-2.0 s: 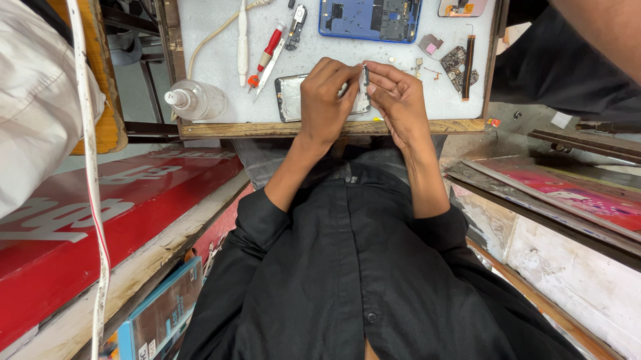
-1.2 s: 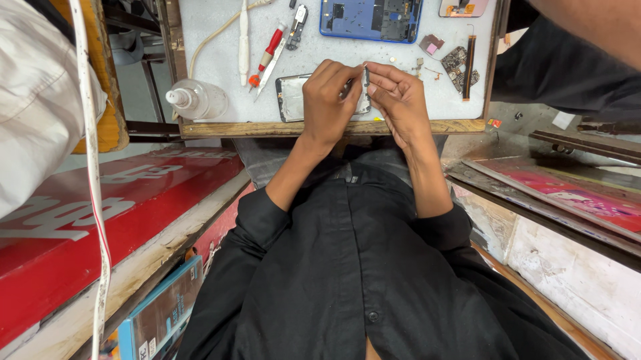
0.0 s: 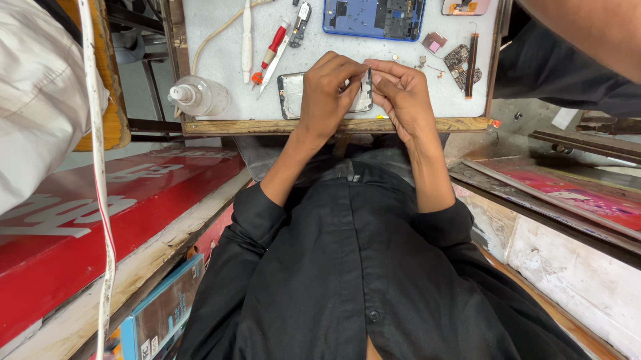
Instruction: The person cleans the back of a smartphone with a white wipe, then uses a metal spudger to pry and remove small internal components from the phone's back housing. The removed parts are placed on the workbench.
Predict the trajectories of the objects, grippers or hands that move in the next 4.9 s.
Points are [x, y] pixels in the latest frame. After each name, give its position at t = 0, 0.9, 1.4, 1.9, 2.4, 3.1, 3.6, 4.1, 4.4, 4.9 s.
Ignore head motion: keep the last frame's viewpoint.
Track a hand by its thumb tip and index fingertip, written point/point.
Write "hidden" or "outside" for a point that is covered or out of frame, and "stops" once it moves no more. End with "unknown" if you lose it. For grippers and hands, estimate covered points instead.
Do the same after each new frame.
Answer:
thin metal spudger: [350, 81] [349, 93] [349, 100] [350, 107] [350, 114] [350, 106] [350, 111] [351, 111] [351, 101] [349, 112]
left hand: [360, 76]/[364, 68] [359, 87]/[366, 80] [360, 94]/[368, 89] [364, 106]/[370, 101] [362, 114]/[366, 107] [363, 105]/[366, 98] [362, 112]/[366, 105] [362, 114]/[366, 107] [364, 102]/[367, 95] [361, 115]/[365, 109]

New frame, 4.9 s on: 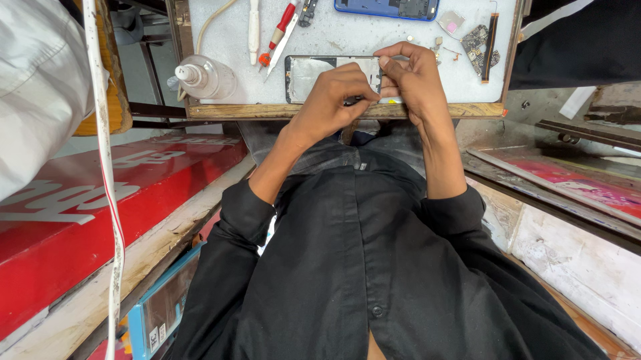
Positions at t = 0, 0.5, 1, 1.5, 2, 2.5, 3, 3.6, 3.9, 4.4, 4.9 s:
smartphone display frame with silver back: [333, 80] [332, 81] [332, 79] [332, 79] [332, 81] [333, 80] [333, 80] [333, 79] [332, 76] [327, 67] [322, 72]
thin metal spudger: [356, 99] [356, 98] [356, 95] [356, 93] [356, 91] [357, 93] [356, 92] [356, 97] [348, 78] [336, 62] [335, 61]
left hand: [369, 103]/[373, 96] [371, 101]/[373, 96] [371, 98]/[374, 92] [369, 97]/[372, 91] [371, 91]/[377, 84] [372, 94]/[376, 87] [371, 96]/[374, 89] [369, 103]/[373, 96] [365, 78]/[368, 71] [351, 56]/[350, 48] [352, 51]/[351, 44]
right hand: [381, 60]/[376, 57] [378, 60]/[375, 58] [380, 60]/[376, 57] [379, 60]/[375, 58] [380, 60]/[375, 58] [380, 62]/[376, 58] [381, 61]/[376, 58] [381, 60]/[376, 58] [382, 74]/[378, 60] [376, 70]/[377, 59] [377, 79]/[380, 79]

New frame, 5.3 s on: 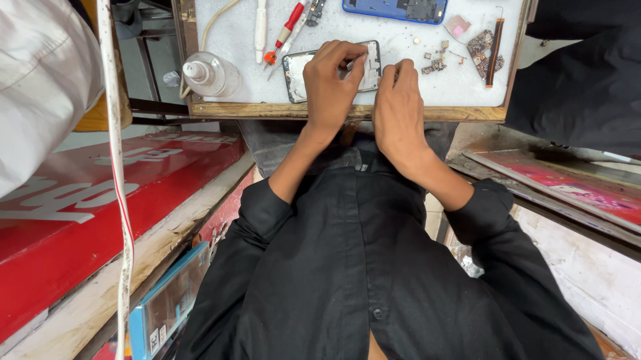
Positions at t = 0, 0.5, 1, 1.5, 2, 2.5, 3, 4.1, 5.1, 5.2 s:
left hand: [363, 55]/[363, 50] [364, 54]/[364, 47] [366, 49]/[370, 35] [368, 55]/[373, 39] [372, 67]/[380, 54] [370, 53]/[374, 44] [370, 63]/[379, 54] [371, 71]/[379, 60] [369, 64]/[381, 50] [370, 69]/[383, 57]
right hand: [380, 82]/[387, 77] [419, 97]/[420, 97] [447, 102]/[444, 76] [354, 127]/[355, 99] [350, 127]/[352, 100] [373, 89]/[383, 66] [374, 85]/[381, 65] [377, 87]/[382, 65] [375, 97]/[382, 57] [378, 97]/[384, 57]

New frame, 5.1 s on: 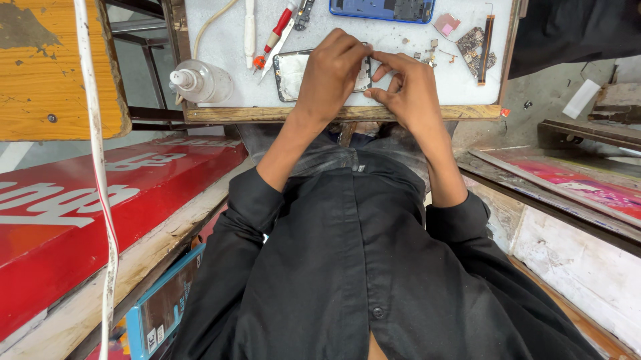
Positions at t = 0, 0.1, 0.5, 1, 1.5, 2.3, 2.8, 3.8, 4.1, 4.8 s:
left hand: [358, 62]/[368, 47] [359, 66]/[370, 54] [359, 58]/[366, 47] [360, 61]/[366, 51] [359, 66]/[367, 55] [359, 59]/[366, 47] [358, 52]/[363, 41] [362, 60]/[368, 50] [359, 60]/[365, 50] [361, 79]/[366, 71]
right hand: [367, 95]/[372, 55] [370, 94]/[374, 54] [369, 94]/[372, 49] [371, 97]/[364, 40] stops

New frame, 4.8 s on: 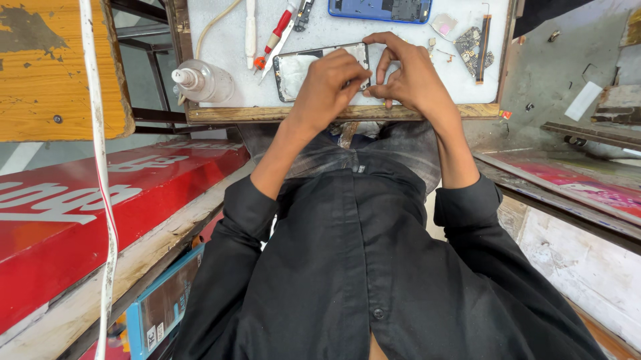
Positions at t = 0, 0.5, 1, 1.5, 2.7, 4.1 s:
thin metal spudger: [351, 81] [350, 68] [352, 78] [352, 78] [351, 82] hidden
right hand: [369, 93]/[365, 40] [371, 93]/[367, 41] [374, 92]/[363, 41] [375, 91]/[363, 40] [372, 67]/[366, 41] [373, 56]/[366, 42]

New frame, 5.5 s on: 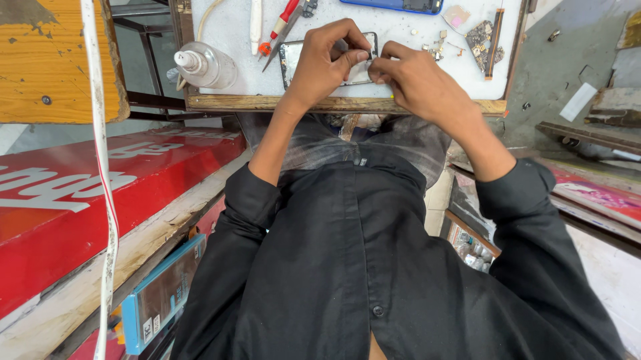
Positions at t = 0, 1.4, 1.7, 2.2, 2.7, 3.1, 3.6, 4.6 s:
smartphone display frame with silver back: [329, 62] [329, 60] [329, 60] [329, 60] [329, 60] [329, 60] [352, 41] [351, 95]
thin metal spudger: [347, 51] [358, 73] [359, 73] [361, 71] [355, 63] [350, 52] [295, 71] hidden
left hand: [368, 54]/[363, 51] [374, 73]/[378, 67] [373, 74]/[376, 68] [371, 75]/[375, 68] [370, 64]/[371, 58] [361, 49]/[361, 41] [302, 67]/[295, 65] [351, 16]/[347, 5]
right hand: [388, 79]/[374, 74] [388, 91]/[387, 74] [382, 90]/[386, 79] [382, 82]/[386, 79] [380, 77]/[388, 77] [391, 67]/[386, 50] [373, 42]/[380, 37] [345, 96]/[354, 63]

